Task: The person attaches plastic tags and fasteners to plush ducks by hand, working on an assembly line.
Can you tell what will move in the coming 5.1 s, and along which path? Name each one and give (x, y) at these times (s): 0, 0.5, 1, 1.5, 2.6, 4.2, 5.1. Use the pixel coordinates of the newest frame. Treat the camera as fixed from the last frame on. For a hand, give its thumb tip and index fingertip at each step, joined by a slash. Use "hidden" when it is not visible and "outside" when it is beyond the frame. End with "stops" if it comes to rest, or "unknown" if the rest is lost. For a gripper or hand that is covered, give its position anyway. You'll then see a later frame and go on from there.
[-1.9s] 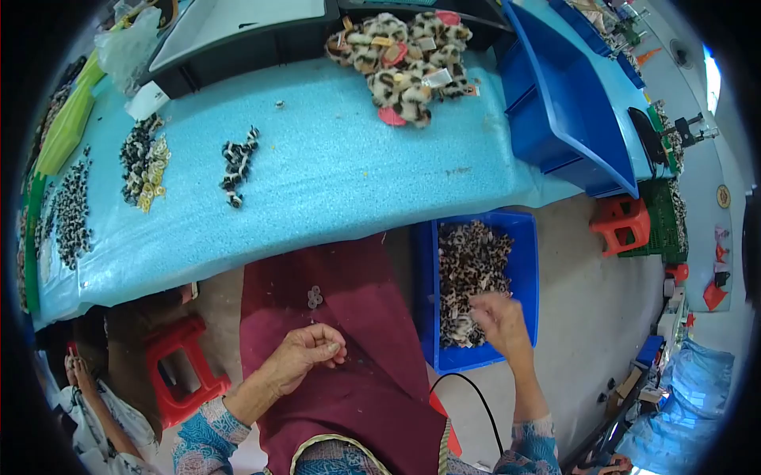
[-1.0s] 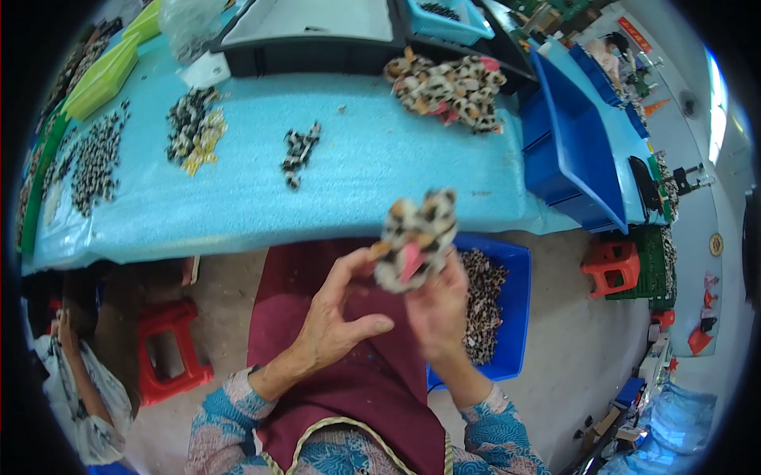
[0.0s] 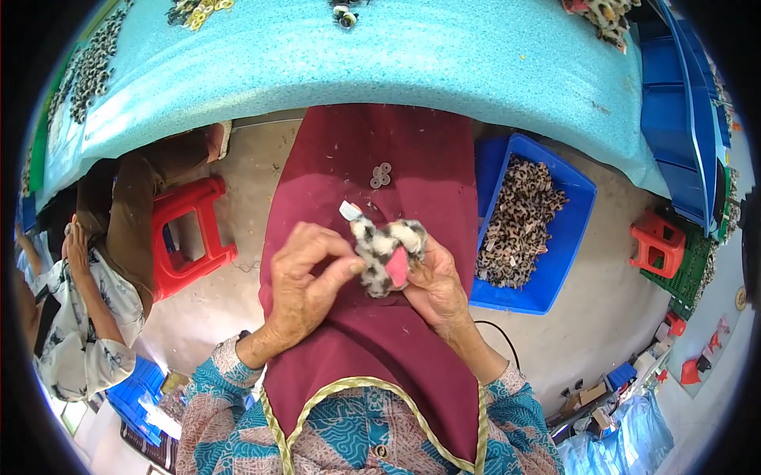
leopard-print plush toy: (388, 254) (381, 267) (387, 266) (382, 268) (370, 260) (369, 259) (363, 271)
left hand: (358, 271)/(349, 253) (368, 254)/(365, 268) (372, 255)/(367, 266) (367, 254)/(359, 268) (361, 249)/(354, 267) (378, 284)/(370, 284) (366, 254)/(378, 244)
right hand: (412, 268)/(395, 227) (382, 279)/(372, 255) (394, 278)/(379, 246) (377, 279)/(375, 254) (364, 276)/(365, 251) (379, 258)/(377, 251) (387, 250)/(387, 246)

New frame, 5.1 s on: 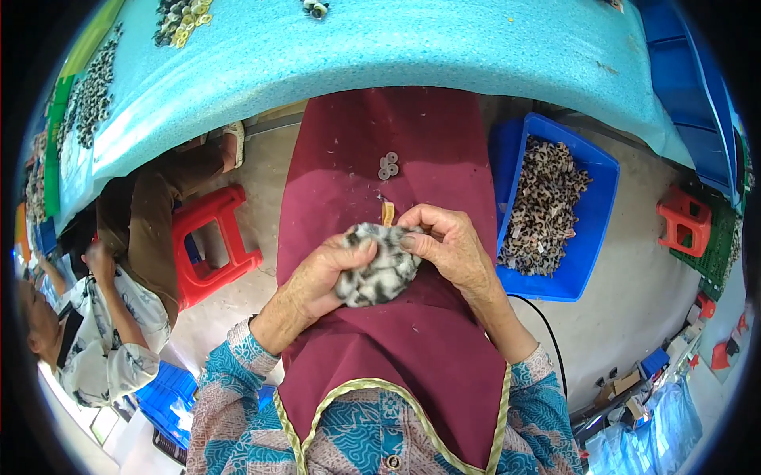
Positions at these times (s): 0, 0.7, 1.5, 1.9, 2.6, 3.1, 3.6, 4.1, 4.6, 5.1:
leopard-print plush toy: (377, 265) (380, 256) (375, 239) (379, 236) (375, 241) (383, 268) (384, 279) (395, 281) (354, 334) (375, 325)
black plastic toy eye: hidden outside outside outside (392, 240) hidden hidden hidden hidden hidden
left hand: (375, 246)/(389, 235) (370, 236)/(393, 227) (367, 220)/(386, 210) (366, 220)/(386, 204) (378, 222)/(387, 218) (383, 275)/(394, 251) (396, 292)/(395, 271) (386, 293)/(396, 276) (339, 329)/(347, 325) (340, 319)/(358, 316)
right hand: (397, 241)/(398, 237) (442, 176)/(445, 161) outside outside (403, 246)/(402, 231) (399, 271)/(406, 259) (401, 279)/(408, 275) (425, 252)/(414, 242) (373, 357)/(375, 347) (393, 167)/(387, 160)

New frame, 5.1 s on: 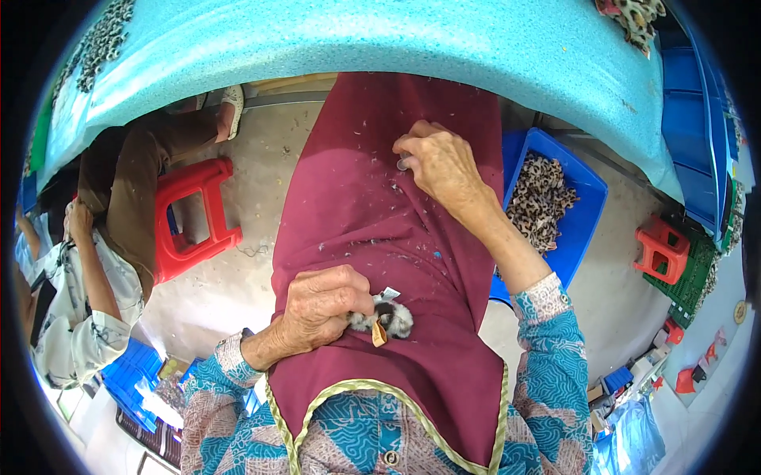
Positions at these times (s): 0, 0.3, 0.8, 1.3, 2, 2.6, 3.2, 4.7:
leopard-print plush toy: (383, 317) (384, 317) (382, 320) (380, 316) (370, 306) (378, 303) (371, 277) (365, 245)
small translucent plastic washer: (403, 164) (397, 177) (374, 281) (371, 293) hidden hidden hidden hidden
left hand: (345, 308)/(367, 307) (346, 307)/(366, 306) (350, 322)/(363, 320) (347, 320)/(362, 314) (367, 309)/(371, 277) (362, 306)/(373, 281) (364, 288)/(382, 257) (362, 246)/(372, 221)
right hand: (408, 162)/(403, 153) (406, 173)/(404, 164) (373, 283)/(371, 271) (382, 293)/(370, 282) (389, 295)/(391, 280) (376, 319)/(392, 292) (392, 245)/(398, 234) (417, 31)/(431, 8)

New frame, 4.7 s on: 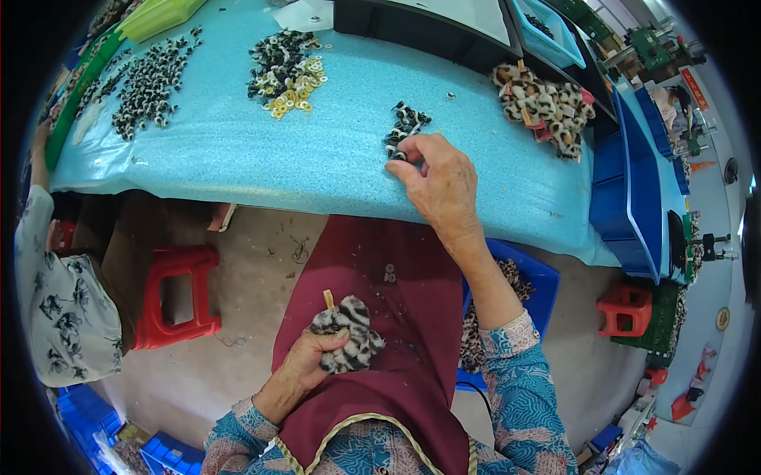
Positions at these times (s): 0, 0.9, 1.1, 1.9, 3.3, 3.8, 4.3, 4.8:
leopard-print plush toy: (347, 335) (347, 323) (349, 324) (361, 345) (344, 343) stops
black plastic toy eye: (398, 156) (375, 331) (374, 329) hidden (379, 351) (366, 352) (367, 347) (376, 344)
left hand: (345, 335)/(353, 316) (354, 324)/(358, 311) (359, 326)/(362, 314) (371, 368)/(367, 344) (352, 338)/(356, 327) (357, 341)/(360, 331) (361, 337)/(362, 326) (355, 334)/(359, 325)
right hand: (395, 168)/(406, 150) (378, 337)/(373, 322) (377, 335)/(374, 321) (404, 317)/(396, 312) (383, 359)/(376, 343) (376, 353)/(373, 343) (368, 358)/(367, 337) (376, 354)/(375, 336)

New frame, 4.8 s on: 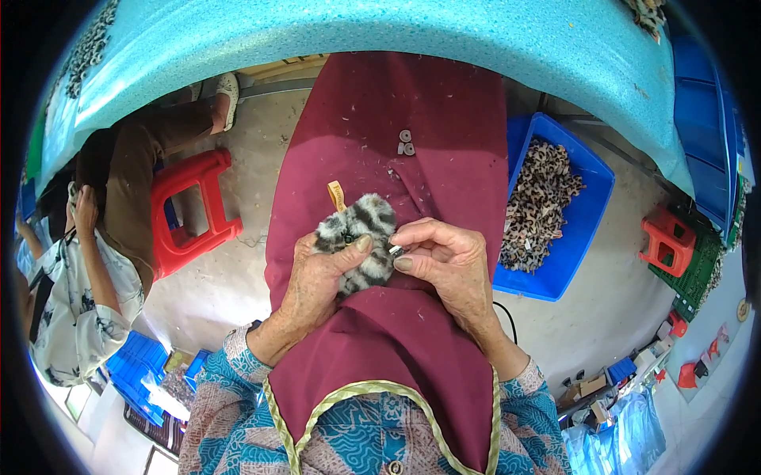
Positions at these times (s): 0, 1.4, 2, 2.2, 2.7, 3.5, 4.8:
leopard-print plush toy: (359, 242) (373, 252) (360, 321) (355, 332) (362, 349) (356, 350) (336, 333)
black plastic toy eye: (348, 237) (369, 261) hidden hidden hidden hidden hidden
left hand: (368, 237)/(375, 222) (393, 279)/(390, 247) (358, 337)/(365, 316) (350, 347)/(355, 331) (344, 351)/(343, 354) (337, 367)/(330, 366) (325, 344)/(314, 358)
right hand: (396, 264)/(395, 240) (405, 267)/(401, 254) (384, 348)/(388, 338) (378, 366)/(385, 355) (375, 353)/(380, 346) (373, 362)/(383, 366) (398, 398)/(383, 396)

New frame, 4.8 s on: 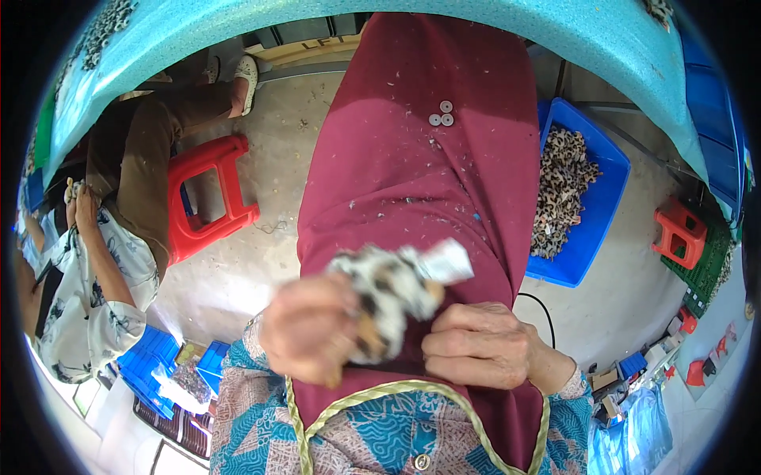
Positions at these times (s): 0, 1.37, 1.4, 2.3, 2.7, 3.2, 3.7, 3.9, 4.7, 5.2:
leopard-print plush toy: (380, 299) (399, 296) (400, 296) (417, 292) (398, 272) (414, 266) (413, 264) (418, 264) (424, 245) (412, 214)
left hand: (365, 314)/(357, 326) (377, 329)/(374, 321) (378, 328)/(377, 317) (388, 310)/(416, 288) (376, 313)/(397, 296) (395, 318)/(406, 317) (385, 318)/(382, 320) (383, 320)/(386, 312) (398, 300)/(413, 278) (420, 226)/(409, 207)
right hand: (442, 371)/(430, 367) (430, 335)/(432, 321) (430, 334)/(433, 322) (448, 345)/(449, 328) (434, 318)/(434, 315) (437, 340)/(433, 324) (435, 344)/(428, 327) (433, 338)/(428, 318) (444, 320)/(442, 300) (468, 200)/(473, 186)

